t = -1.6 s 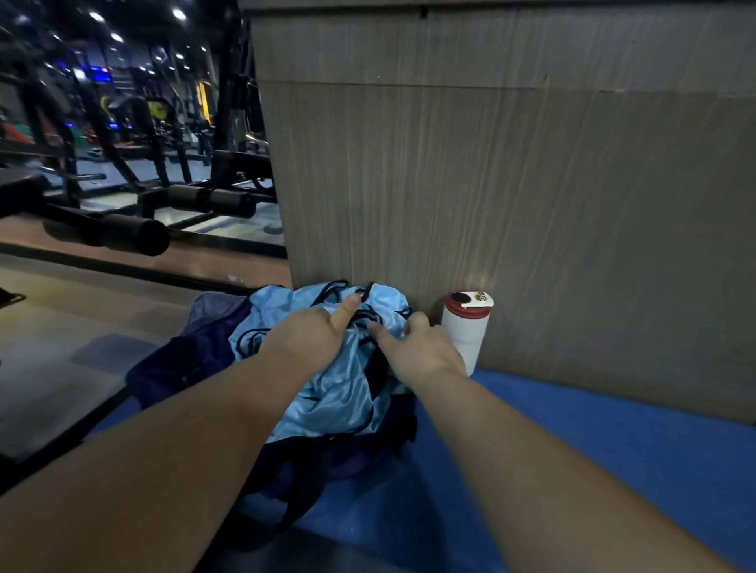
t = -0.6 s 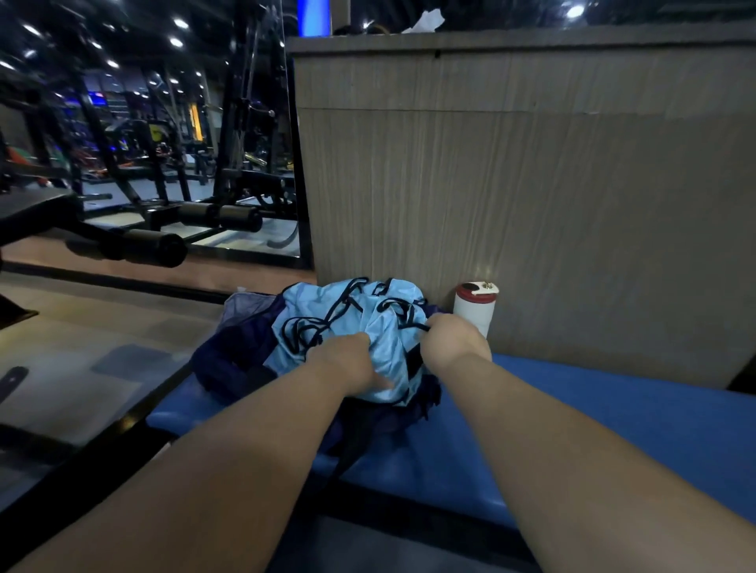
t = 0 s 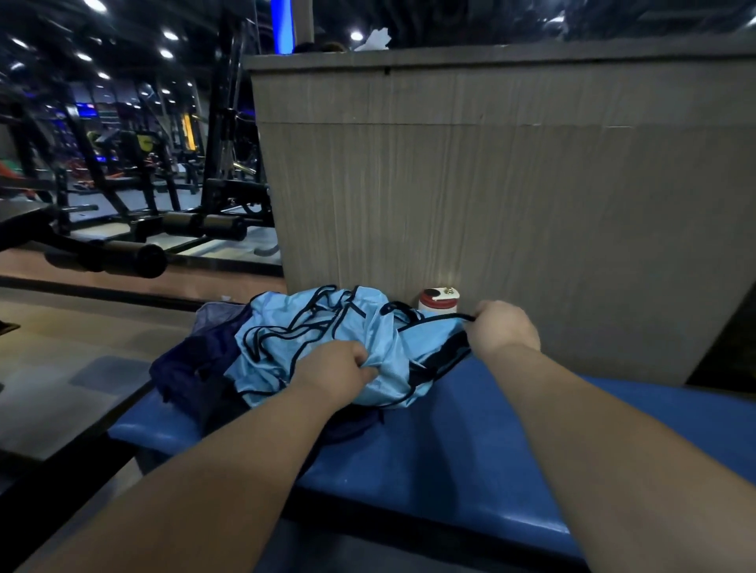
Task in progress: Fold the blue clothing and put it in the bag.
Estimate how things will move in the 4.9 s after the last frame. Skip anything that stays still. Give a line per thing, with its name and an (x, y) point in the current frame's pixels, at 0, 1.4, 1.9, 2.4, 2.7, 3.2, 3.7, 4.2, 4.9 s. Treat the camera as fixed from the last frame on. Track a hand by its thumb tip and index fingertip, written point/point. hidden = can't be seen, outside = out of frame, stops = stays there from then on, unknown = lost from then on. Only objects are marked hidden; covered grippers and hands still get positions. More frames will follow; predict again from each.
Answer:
light blue vest with black trim: (423, 352) (466, 443) (463, 426) (501, 441) stops
light blue vest with black trim: (307, 337) (307, 337) (307, 337) (307, 337) (301, 332) (331, 323) (441, 356) (543, 396) (543, 416)
left hand: (377, 367)/(354, 375) (348, 347)/(325, 316) (330, 360)/(302, 322) (306, 346)/(279, 313) (308, 359)/(295, 338) (367, 328)/(346, 321) (412, 381)/(394, 337) (487, 388)/(496, 396) (503, 447)/(478, 399)
right hand: (481, 326)/(473, 323) (472, 461)/(474, 433) (491, 409)/(494, 398) (304, 349)/(323, 311) (331, 350)/(330, 323) (394, 323)/(383, 305) (547, 339)/(531, 341) (665, 378)/(656, 380) (528, 423)/(525, 375)

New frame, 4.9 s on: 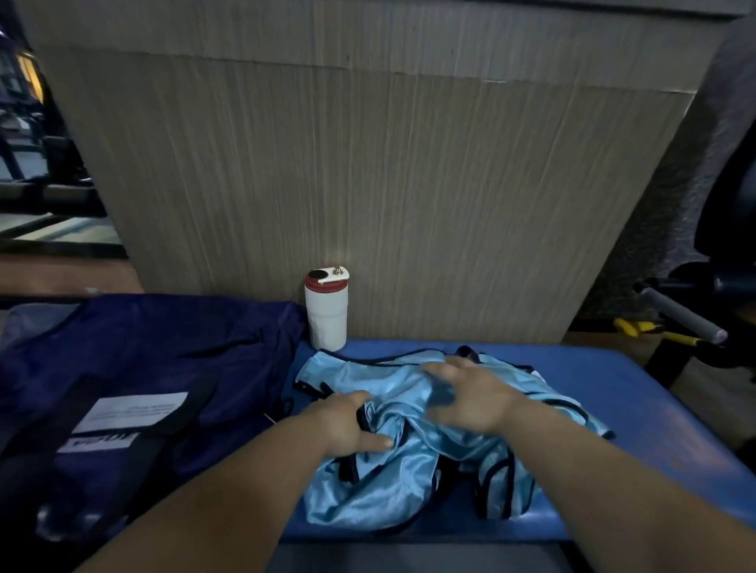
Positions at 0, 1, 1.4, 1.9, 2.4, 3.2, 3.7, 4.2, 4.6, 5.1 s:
light blue vest with black trim: (372, 487) (708, 519) (617, 445) (674, 450) stops
light blue vest with black trim: (431, 408) (494, 433) (462, 411) (461, 404) (497, 379) (447, 387) (432, 396) (406, 399) (378, 367) (363, 362)
left hand: (394, 445)/(373, 390) (464, 457)/(442, 400) (440, 460)/(428, 408) (400, 457)/(385, 405) (462, 353)/(417, 299) (421, 235)/(433, 231) (437, 242)/(478, 219) (385, 232)/(418, 197) (356, 184)/(417, 144) (344, 154)/(394, 123)
right hand: (418, 416)/(417, 360) (514, 471)/(522, 402) (511, 421)/(480, 382) (510, 364)/(502, 353) (532, 223)/(527, 232) (459, 259)/(471, 259) (454, 265)/(416, 322) (413, 257)/(374, 286) (399, 200)/(374, 271) (410, 231)/(363, 286)

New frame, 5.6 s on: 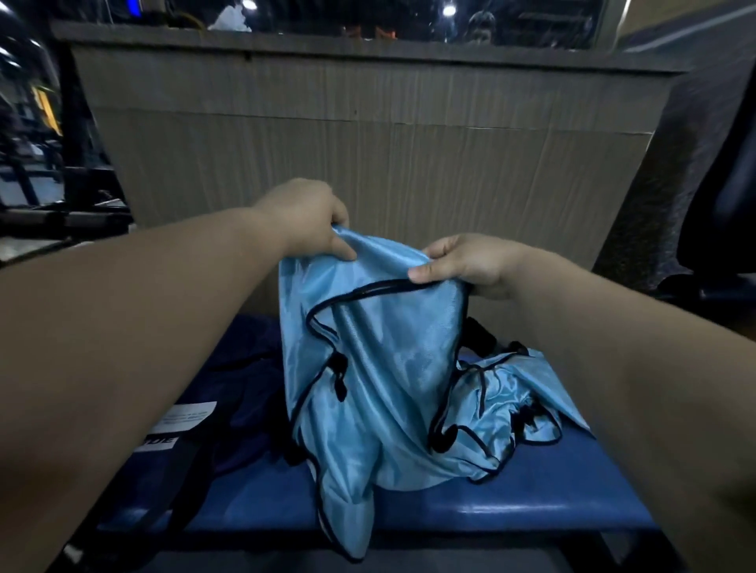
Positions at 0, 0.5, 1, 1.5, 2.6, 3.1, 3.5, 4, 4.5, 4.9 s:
light blue vest with black trim: (372, 366) (378, 346) (359, 357) (351, 352) (377, 365) (365, 374) (359, 365) (365, 369) (364, 369) (357, 370)
left hand: (361, 256)/(338, 241) (337, 192)/(314, 216) (339, 190)/(334, 207) (319, 188)/(321, 199) (333, 200)/(342, 191) (382, 217)/(388, 223) (363, 207)/(359, 202) (346, 196)/(343, 191) (352, 180)/(353, 181) (366, 196)/(366, 175)
right hand: (408, 290)/(406, 281) (434, 255)/(424, 252) (406, 299)/(421, 321) (409, 268)/(401, 274) (438, 233)/(440, 207) (388, 204)/(391, 172) (374, 187)/(354, 224) (376, 214)/(360, 215) (397, 204)/(388, 217) (387, 214)/(364, 213)

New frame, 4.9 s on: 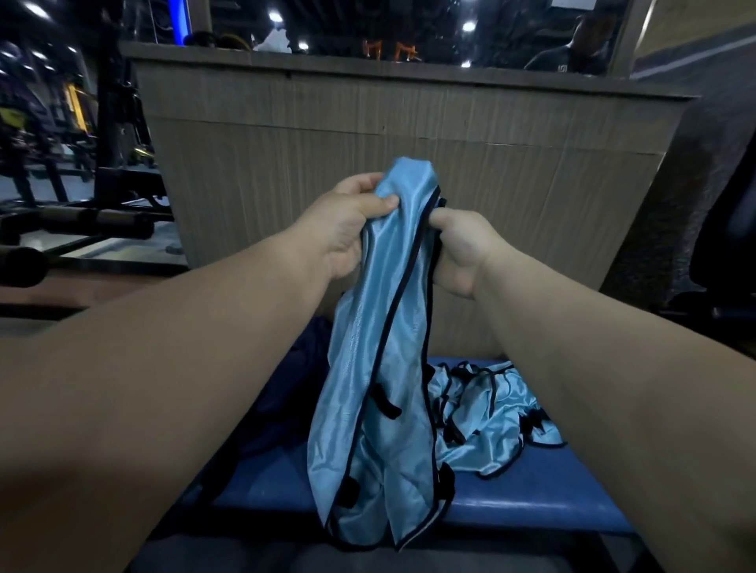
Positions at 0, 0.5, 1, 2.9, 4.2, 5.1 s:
light blue vest with black trim: (490, 416) (490, 416) (490, 416) (490, 416) (482, 384) (481, 378)
light blue vest with black trim: (380, 360) (379, 365) (400, 331) (369, 365) (378, 439) (378, 439)
left hand: (396, 203)/(396, 184) (391, 211)/(380, 193) (396, 228)/(382, 241) (343, 280)/(355, 264) (394, 419)/(382, 387) (403, 420)/(388, 387)
right hand: (413, 220)/(392, 218) (449, 164)/(385, 201) (451, 132)/(435, 142) (489, 166)/(493, 176) (427, 404)/(435, 378) (387, 373)/(387, 355)

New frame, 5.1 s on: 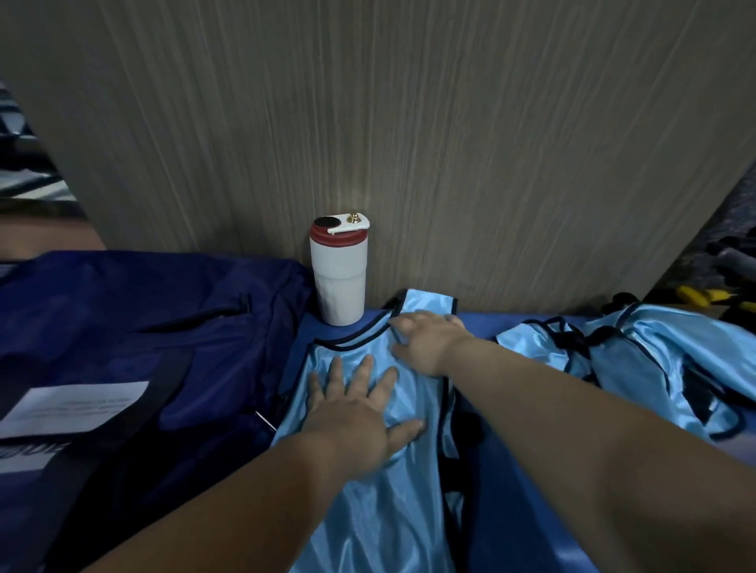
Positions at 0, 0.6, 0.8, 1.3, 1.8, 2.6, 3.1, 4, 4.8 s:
light blue vest with black trim: (384, 443) (382, 461) (381, 461) (412, 442) (417, 447) (422, 480) (420, 486) (435, 444) (442, 479)
left hand: (420, 418)/(393, 362) (423, 406)/(396, 357) (423, 410)/(398, 358) (449, 409)/(434, 354) (411, 340)/(401, 334) (452, 420)/(455, 357) (460, 456)/(466, 418) (417, 409)/(409, 364) (387, 382)/(416, 349)
right hand: (391, 340)/(390, 313) (426, 326)/(445, 327) (411, 332)/(429, 327) (466, 310)/(468, 306) (483, 338)/(477, 266) (504, 412)/(471, 394) (475, 374)/(490, 363) (437, 281)/(450, 268) (470, 417)/(465, 390)

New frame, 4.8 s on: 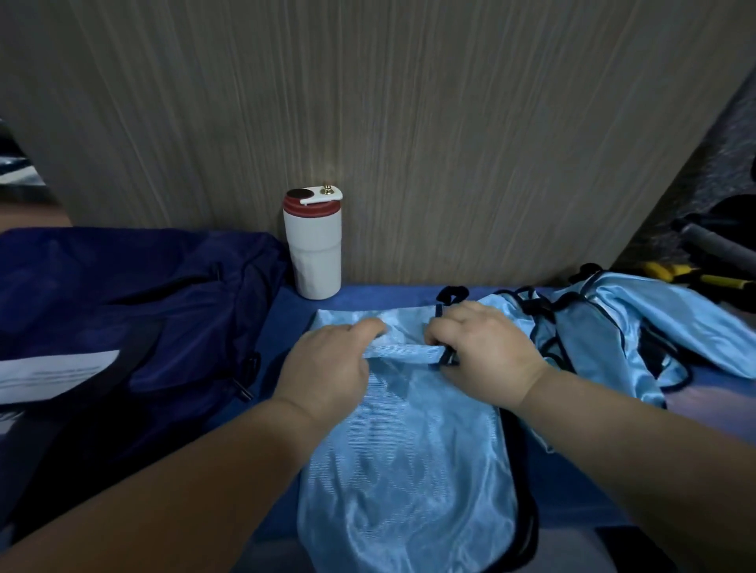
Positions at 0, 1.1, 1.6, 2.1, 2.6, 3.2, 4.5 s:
light blue vest with black trim: (411, 431) (410, 440) (413, 440) (392, 331) (393, 359) (391, 365) (430, 360)
left hand: (359, 345)/(387, 314) (404, 406)/(411, 357) (391, 401)/(395, 346) (380, 289)/(355, 219) (392, 372)/(399, 331) (390, 379)/(376, 335) (432, 378)/(433, 345)
right hand: (440, 377)/(434, 352) (420, 321)/(416, 321) (407, 351)/(423, 322) (407, 246)/(433, 244) (412, 423)/(432, 391) (392, 353)/(401, 319) (456, 281)/(446, 278)

